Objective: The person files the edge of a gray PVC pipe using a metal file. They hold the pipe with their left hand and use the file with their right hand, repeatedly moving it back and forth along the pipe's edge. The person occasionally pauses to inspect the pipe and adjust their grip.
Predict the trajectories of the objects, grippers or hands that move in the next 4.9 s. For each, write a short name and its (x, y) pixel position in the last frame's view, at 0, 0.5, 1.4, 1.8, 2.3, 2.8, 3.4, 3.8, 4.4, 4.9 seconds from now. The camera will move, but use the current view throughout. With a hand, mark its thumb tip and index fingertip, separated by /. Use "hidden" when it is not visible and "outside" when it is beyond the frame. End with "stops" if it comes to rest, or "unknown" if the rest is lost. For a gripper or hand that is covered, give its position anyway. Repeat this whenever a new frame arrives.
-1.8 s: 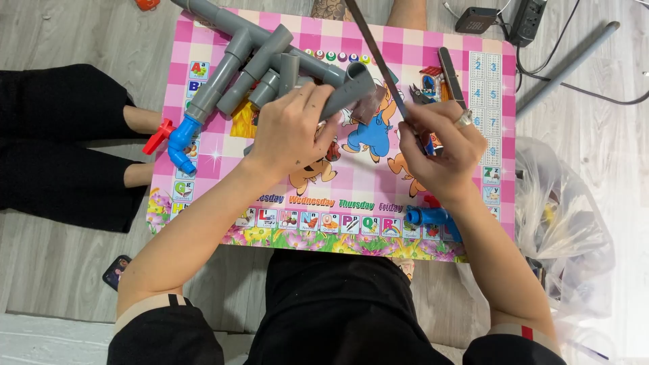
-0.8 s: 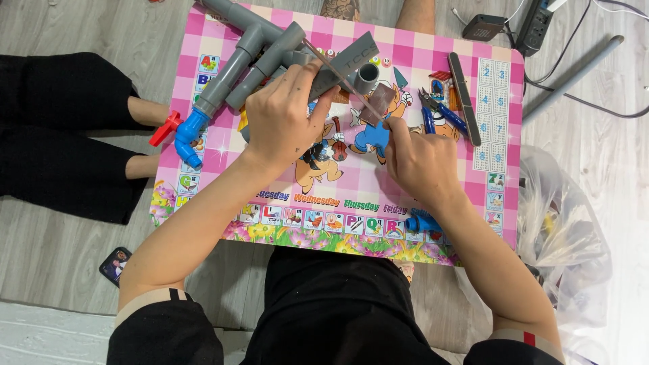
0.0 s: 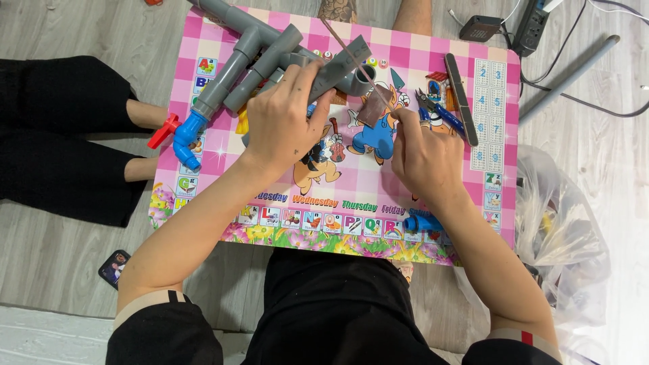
short gray PVC pipe: (329, 77) (347, 137) (339, 151) (339, 151) (369, 143) (389, 146) (390, 144) stops
long thin metal file blade: (379, 91) (383, 91) (450, 63) (454, 64) (445, 64) (450, 65) (421, 166) (412, 173) stops
loose blue plastic faucet with red handle: (423, 222) (423, 222) (449, 214) (339, 110) (339, 106) (327, 115) stops
left hand: (325, 88)/(317, 61) (351, 145)/(341, 131) (420, 220)/(438, 206) (332, 127)/(330, 111) (362, 153)/(350, 137) (383, 156)/(374, 143) (388, 154)/(379, 140) (390, 156)/(379, 142) (388, 156)/(376, 145) (389, 154)/(374, 146)
right hand: (404, 126)/(399, 111) (405, 119)/(403, 121) (461, 86)/(452, 90) (462, 84)/(454, 91) (456, 88)/(446, 94) (462, 89)/(450, 86) (428, 189)/(429, 186) (425, 202)/(425, 198) stops

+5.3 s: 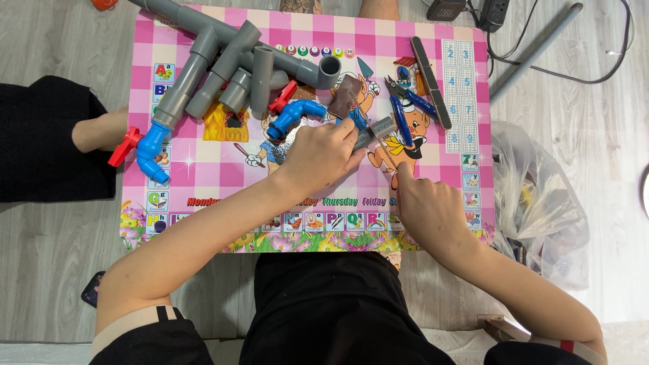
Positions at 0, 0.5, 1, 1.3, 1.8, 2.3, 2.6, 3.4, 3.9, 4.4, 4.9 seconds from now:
right hand: (410, 186)/(409, 187) (409, 188)/(409, 188) (408, 190)/(407, 188) (409, 191)/(407, 188) (410, 196)/(408, 192) (411, 196)/(408, 193) (413, 201)/(410, 196) (413, 197)/(411, 195) (415, 200)/(412, 198) (409, 190)/(409, 190) (414, 197)/(412, 196)

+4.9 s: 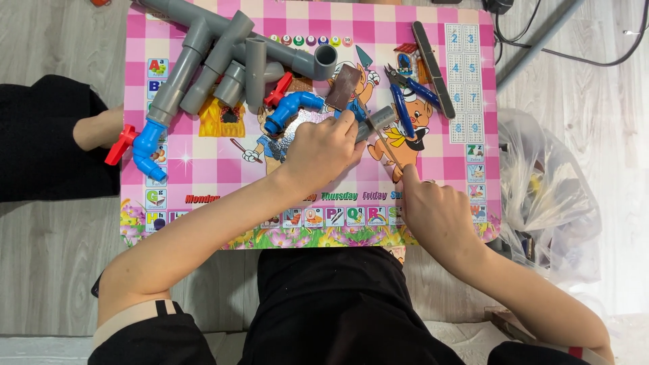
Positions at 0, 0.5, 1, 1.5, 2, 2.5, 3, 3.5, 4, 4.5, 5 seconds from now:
long thin metal file blade: (400, 165) (393, 157) (399, 166) (392, 157) (397, 165) (394, 155) (394, 163) (396, 164) (390, 152) (396, 158) (398, 160)
right hand: (416, 190)/(414, 189) (409, 185)/(407, 182) (415, 193)/(413, 190) (409, 182)/(408, 181) (416, 192)/(410, 191) (413, 179)/(409, 181) (411, 189)/(408, 183) (414, 187)/(412, 186) (399, 176)/(404, 176) (412, 185)/(412, 181) (411, 183)/(413, 184)

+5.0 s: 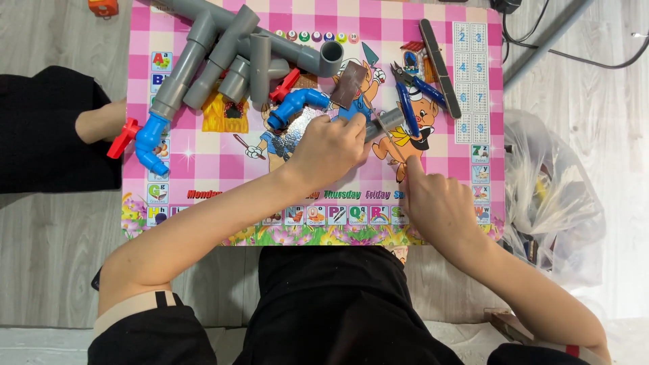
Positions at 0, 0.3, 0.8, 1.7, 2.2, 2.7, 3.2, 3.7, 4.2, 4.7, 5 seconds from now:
long thin metal file blade: (403, 156) (405, 165) (394, 142) (406, 165) (392, 142) (407, 164) (392, 142) (401, 157) (396, 143) (402, 155) (391, 133)
left hand: (372, 135)/(351, 134) (369, 130)/(351, 132) (372, 133)/(354, 134) (371, 132)/(355, 133) (379, 138)/(355, 134) (368, 131)/(352, 136) (353, 133)/(357, 137) (363, 133)/(354, 136) (362, 133)/(359, 134) (375, 135)/(353, 139) (363, 131)/(356, 126)
right hand: (415, 180)/(418, 181) (418, 191)/(417, 191) (403, 166)/(407, 167) (417, 190)/(419, 189) (405, 169)/(406, 167) (419, 191)/(422, 188) (403, 165)/(407, 166) (411, 182)/(414, 180) (404, 167)/(408, 167) (410, 180)/(415, 177) (400, 153)/(404, 157)

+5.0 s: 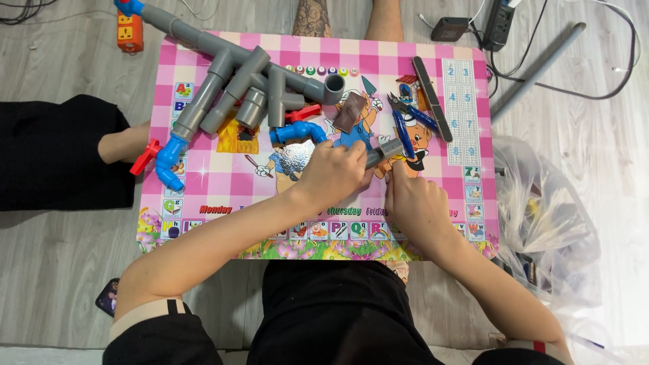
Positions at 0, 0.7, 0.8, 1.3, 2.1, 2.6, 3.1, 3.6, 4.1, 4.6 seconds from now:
short gray PVC pipe: (378, 154) (364, 148) (363, 148) (361, 149) (328, 166) stops
long thin metal file blade: (388, 161) (405, 103) (397, 107) (394, 103) (381, 133) (385, 142) (382, 140) (383, 137) (387, 137) (389, 137)
left hand: (363, 158)/(357, 154) (359, 156)/(352, 139) (361, 157)/(354, 137) (362, 154)/(355, 133) (346, 128)/(348, 105) (352, 131)/(348, 129) (346, 120)/(335, 130) (335, 117)/(336, 119) (329, 111)/(322, 119) (327, 105)/(313, 113)
right hand: (396, 179)/(400, 182) (412, 117)/(408, 130) (404, 121)/(404, 138) (402, 120)/(402, 127) (382, 131)/(380, 127) (381, 133)/(373, 136) (379, 132)/(369, 134) (389, 129)/(378, 130) (391, 129)/(382, 130) (394, 129)/(388, 129)

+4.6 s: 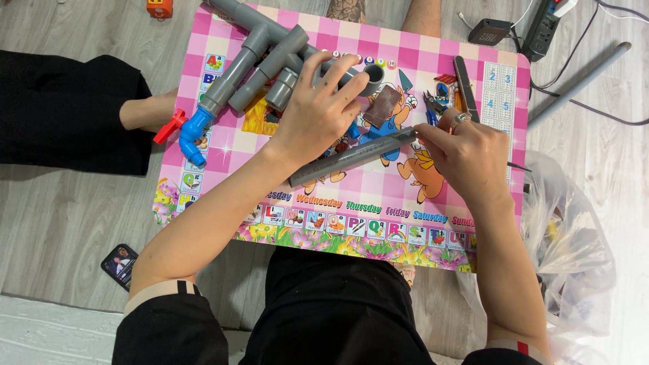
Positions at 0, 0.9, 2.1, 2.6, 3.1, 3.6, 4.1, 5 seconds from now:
long thin metal file blade: (422, 135) (438, 124) (428, 136) (429, 136) (429, 137) (433, 138) stops
left hand: (365, 93)/(349, 101) (339, 73)/(329, 81) (372, 54)/(377, 60) (377, 66)/(376, 64) (382, 70)/(378, 69) (381, 70)/(379, 68) (361, 52)/(382, 66) (396, 32)/(389, 38)
right hand: (429, 127)/(423, 127) (446, 125)/(442, 118) (430, 134)/(425, 127) (432, 134)/(427, 129) (432, 137)/(426, 129) (434, 138)/(429, 131) stops

